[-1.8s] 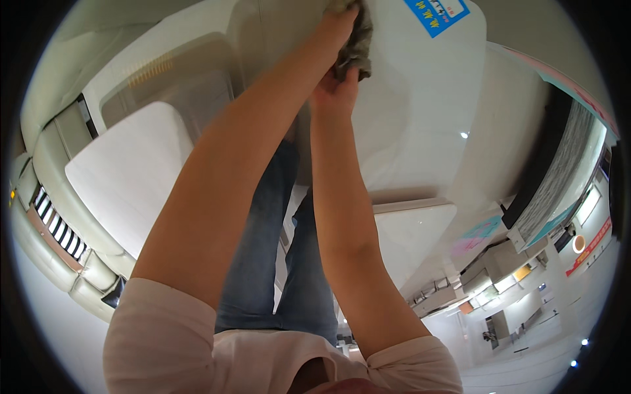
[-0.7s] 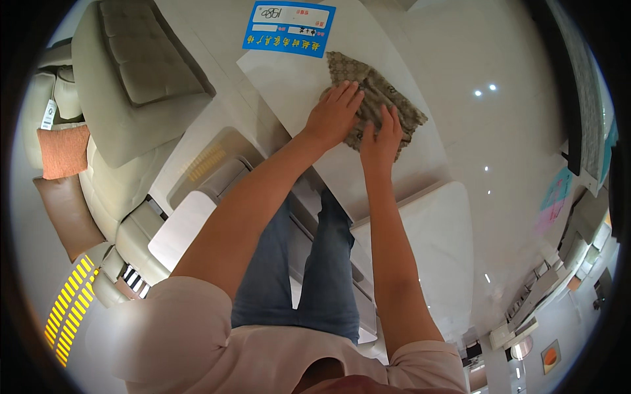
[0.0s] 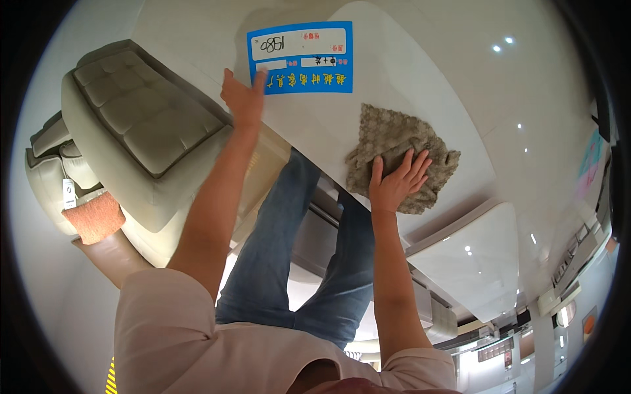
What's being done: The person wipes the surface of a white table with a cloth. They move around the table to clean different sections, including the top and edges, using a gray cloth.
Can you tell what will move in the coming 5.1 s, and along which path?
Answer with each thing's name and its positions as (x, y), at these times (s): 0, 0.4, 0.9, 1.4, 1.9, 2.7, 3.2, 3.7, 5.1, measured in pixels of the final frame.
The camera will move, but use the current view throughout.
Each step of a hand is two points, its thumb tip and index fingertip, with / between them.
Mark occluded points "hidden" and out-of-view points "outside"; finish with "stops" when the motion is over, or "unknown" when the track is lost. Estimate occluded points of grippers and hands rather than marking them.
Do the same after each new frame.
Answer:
gray patterned cloth: (400, 158) (400, 158) (400, 157) (405, 149) (407, 131) (405, 144) (396, 152) (407, 138) (442, 121)
blue price card: (301, 57) (300, 57) (298, 59) (206, 126) (119, 205) (127, 202) stops
left hand: (264, 72)/(227, 70) (248, 70)/(246, 68) (251, 81)/(255, 76) (172, 154)/(177, 141) (125, 222)/(122, 213) (313, 190)/(320, 175) (370, 171)/(369, 159) (407, 113)/(413, 80) (422, 132)/(434, 100)
right hand: (378, 159)/(412, 149) (384, 155)/(418, 145) (396, 135)/(420, 120) (407, 127)/(430, 114) (410, 123)/(434, 109) (406, 172)/(438, 171) (395, 199)/(408, 194) (414, 140)/(452, 140) (433, 127)/(462, 116)

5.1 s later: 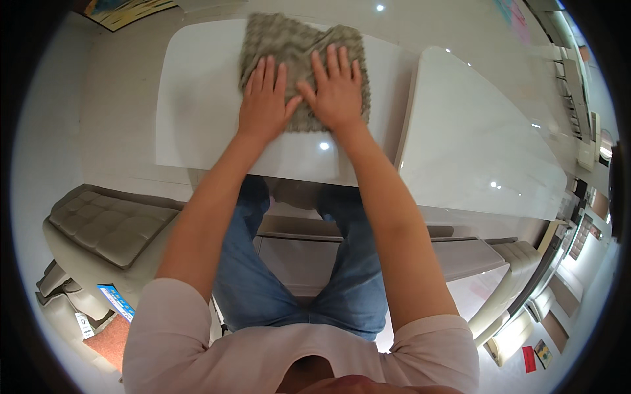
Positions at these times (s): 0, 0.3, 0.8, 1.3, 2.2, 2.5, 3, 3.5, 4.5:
gray patterned cloth: (304, 73) (293, 125) (343, 81) (267, 115) (261, 127) (200, 93) (238, 67) (275, 127) (338, 94)
left hand: (298, 96)/(281, 65) (301, 162)/(286, 131) (341, 106)/(333, 72) (263, 142)/(236, 109) (260, 155)/(232, 126) (202, 115)/(174, 108) (259, 90)/(229, 68) (280, 166)/(256, 143) (351, 129)/(342, 94)
right hand: (301, 83)/(316, 53) (301, 150)/(307, 122) (350, 92)/(372, 72) (262, 124)/(264, 97) (255, 143)/(256, 115) (187, 101)/(181, 80) (249, 69)/(252, 42) (283, 155)/(285, 131) (358, 113)/(376, 93)

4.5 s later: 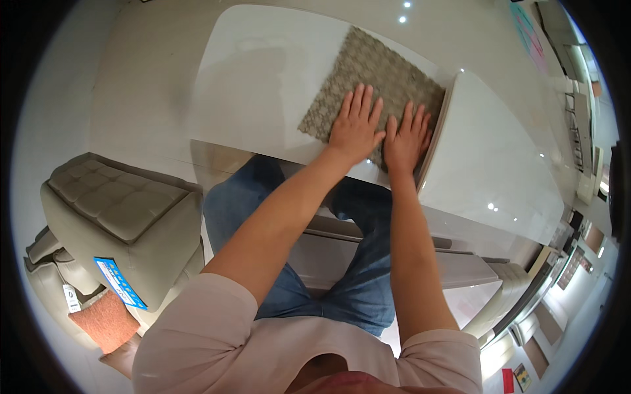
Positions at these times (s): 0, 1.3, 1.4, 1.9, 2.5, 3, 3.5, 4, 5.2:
gray patterned cloth: (375, 98) (365, 111) (361, 109) (268, 96) (335, 107) (360, 98) (387, 123) (301, 107) (383, 115)
left hand: (383, 132)/(380, 99) (365, 137)/(359, 105) (363, 143)/(357, 110) (259, 107)/(231, 93) (338, 139)/(330, 107) (355, 83)/(352, 55) (401, 133)/(403, 100) (289, 111)/(268, 82) (400, 117)/(410, 93)
right hand: (390, 119)/(408, 103) (372, 126)/(392, 109) (370, 132)/(390, 116) (265, 96)/(269, 70) (346, 127)/(363, 106) (373, 80)/(412, 79) (417, 124)/(441, 138) (298, 101)/(333, 80) (405, 124)/(432, 135)

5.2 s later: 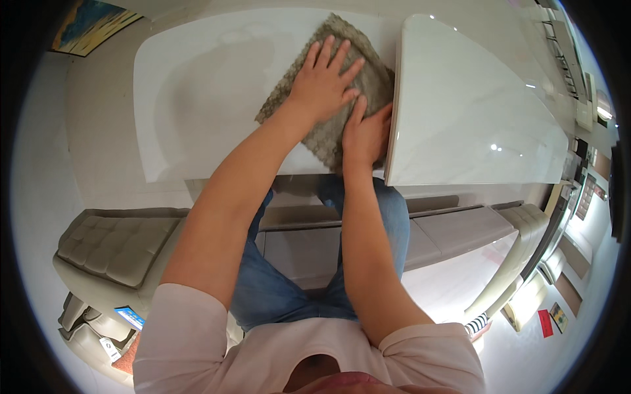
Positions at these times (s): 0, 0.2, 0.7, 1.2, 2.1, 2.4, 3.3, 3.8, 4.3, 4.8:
gray patterned cloth: (335, 94) (337, 87) (291, 84) (279, 102) (257, 99) (295, 84) (286, 89) (322, 117) (350, 92) (292, 81)
left hand: (355, 90)/(360, 59) (358, 80)/(364, 50) (278, 83)/(261, 53) (271, 102)/(248, 75) (240, 99)/(209, 81) unknown
right hand: (362, 96)/(399, 100) (367, 81)/(403, 86) (288, 75)/(307, 42) (280, 98)/(296, 63) (249, 94)/(264, 56) (301, 80)/(331, 48) (292, 84)/(315, 51) (346, 127)/(385, 119) (388, 71)/(408, 82) (293, 80)/(325, 45)

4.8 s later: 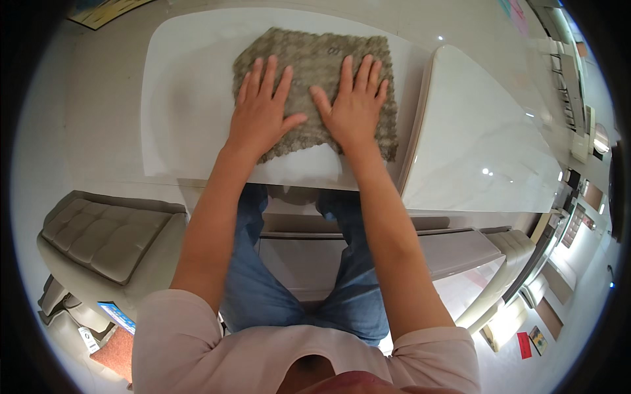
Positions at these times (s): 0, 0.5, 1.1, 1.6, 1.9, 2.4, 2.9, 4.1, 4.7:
gray patterned cloth: (314, 91) (293, 119) (282, 96) (283, 129) (247, 89) (202, 118) (214, 72) (251, 100) (293, 120)
left hand: (299, 114)/(288, 68) (281, 136)/(271, 80) (276, 121)/(249, 79) (281, 141)/(247, 107) (242, 86)/(205, 67) (181, 111)/(151, 127) (212, 64)/(183, 53) (263, 90)/(232, 68) (304, 134)/(276, 99)
right hand: (315, 90)/(351, 59) (290, 120)/(321, 92) (283, 95)/(312, 64) (280, 132)/(311, 100) (238, 77)/(265, 39) (178, 134)/(166, 115) (199, 59)/(197, 34) (257, 91)/(258, 65) (303, 129)/(329, 103)

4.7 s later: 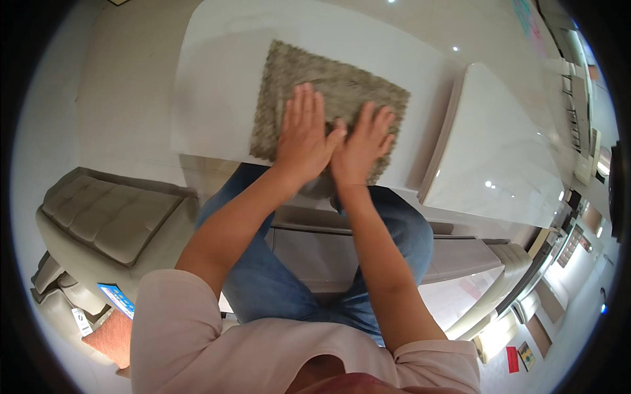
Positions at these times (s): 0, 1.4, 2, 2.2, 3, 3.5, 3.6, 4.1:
gray patterned cloth: (329, 113) (274, 98) (319, 104) (296, 119) (378, 96) (332, 131) (329, 125) (355, 86)
left hand: (338, 128)/(314, 91) (260, 105)/(234, 79) (325, 124)/(307, 88) (293, 138)/(266, 102) (389, 110)/(393, 78) (325, 155)/(324, 118) (320, 149)/(318, 110) (351, 95)/(347, 59)
right hand: (337, 123)/(365, 101) (268, 93)/(277, 65) (334, 111)/(349, 88) (302, 119)/(313, 93) (399, 97)/(422, 85) (336, 142)/(363, 123) (331, 135)/(356, 113) (362, 81)/(383, 61)

